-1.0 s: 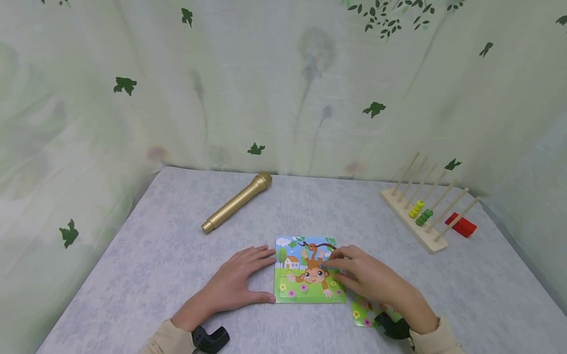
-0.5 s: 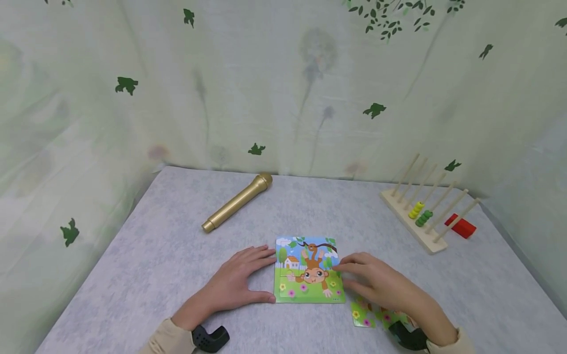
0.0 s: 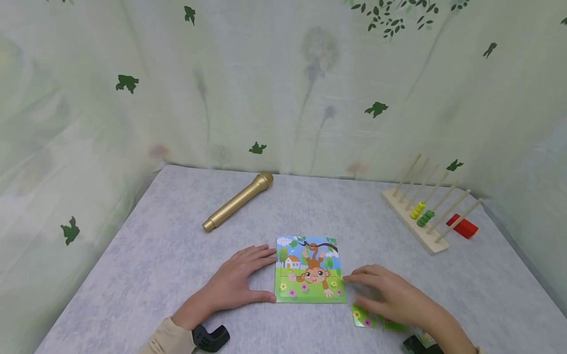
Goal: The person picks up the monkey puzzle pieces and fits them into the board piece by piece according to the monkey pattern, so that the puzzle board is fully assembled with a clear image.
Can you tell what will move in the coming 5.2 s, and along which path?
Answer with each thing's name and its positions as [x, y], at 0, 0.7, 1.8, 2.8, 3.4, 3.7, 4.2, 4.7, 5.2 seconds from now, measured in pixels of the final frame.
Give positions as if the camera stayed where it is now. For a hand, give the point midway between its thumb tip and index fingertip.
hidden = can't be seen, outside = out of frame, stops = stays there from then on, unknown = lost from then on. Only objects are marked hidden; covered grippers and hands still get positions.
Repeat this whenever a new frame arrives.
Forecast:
green corner puzzle piece with yellow and pink flowers: [364, 315] [364, 315] [362, 311] [360, 302] [352, 293] [349, 291] [337, 287] [327, 282] [317, 281]
right hand: [339, 291] [346, 306] [348, 310] [346, 302] [339, 294] [335, 292] [326, 288] [316, 284] [304, 281]

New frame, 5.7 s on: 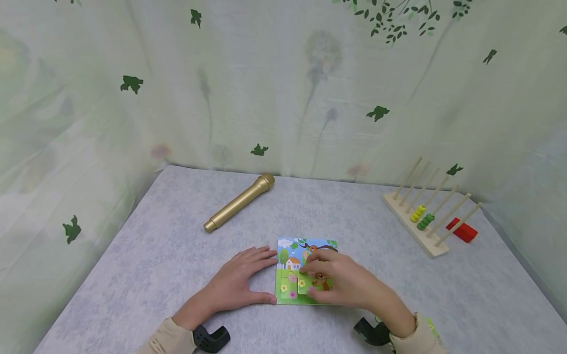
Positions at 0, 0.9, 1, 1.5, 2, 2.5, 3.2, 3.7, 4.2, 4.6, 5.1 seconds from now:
green corner puzzle piece with yellow and pink flowers: [307, 283] [291, 286] stops
right hand: [296, 284] [280, 284] [280, 286] [280, 289] [281, 288] [282, 287] [289, 285] [306, 289] [326, 288] [340, 286] [348, 291]

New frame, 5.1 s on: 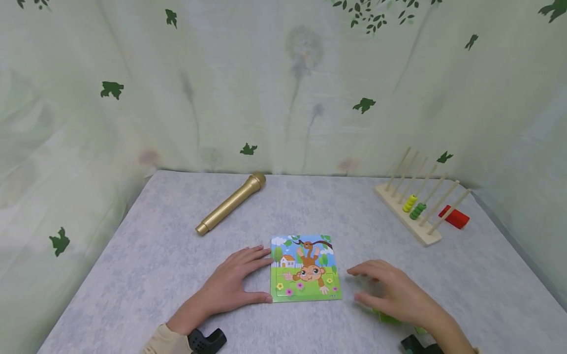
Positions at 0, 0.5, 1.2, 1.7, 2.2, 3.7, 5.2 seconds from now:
green edge puzzle piece with pink flower and monkey chin: [388, 312] [388, 312] [388, 312] [389, 308] [387, 304] [378, 295] [331, 285]
right hand: [342, 285] [354, 294] [367, 304] [372, 305] [370, 305] [362, 295] [319, 285]

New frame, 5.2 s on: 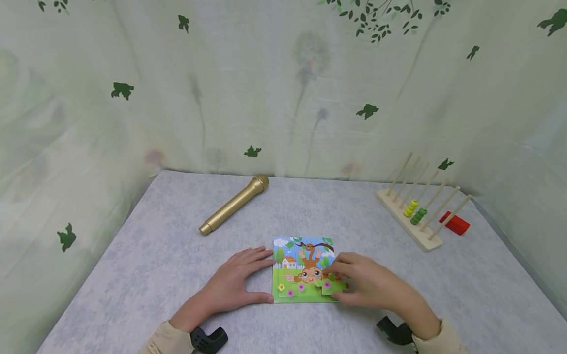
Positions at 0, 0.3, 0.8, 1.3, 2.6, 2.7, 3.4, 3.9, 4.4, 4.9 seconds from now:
green edge puzzle piece with pink flower and monkey chin: [332, 286] [322, 286] [312, 286] [308, 287] stops
right hand: [320, 286] [311, 285] [301, 286] [296, 288] [295, 289] [295, 289] [295, 287] [296, 287] [303, 284] [321, 280]

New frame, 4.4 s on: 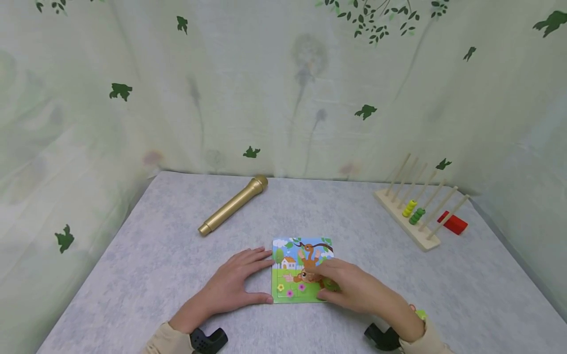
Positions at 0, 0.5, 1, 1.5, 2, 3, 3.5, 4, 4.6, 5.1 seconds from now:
right hand: [303, 284] [320, 280] [340, 278] [362, 283] [383, 294] [402, 320] [400, 319] [402, 313] stops

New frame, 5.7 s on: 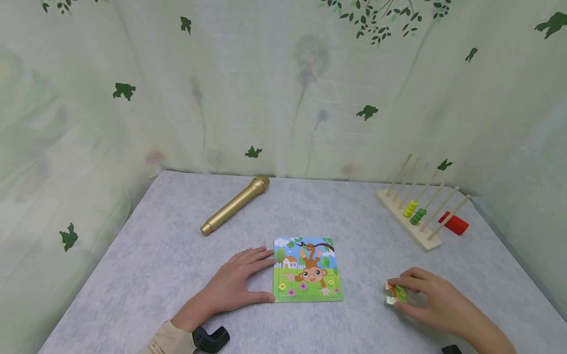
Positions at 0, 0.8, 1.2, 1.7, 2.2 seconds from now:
green corner puzzle piece with monkey arm and yellow flower: [398, 294] [371, 285] [358, 284] [341, 284] [332, 285]
right hand: [383, 296] [356, 287] [343, 285] [328, 285] [318, 286]

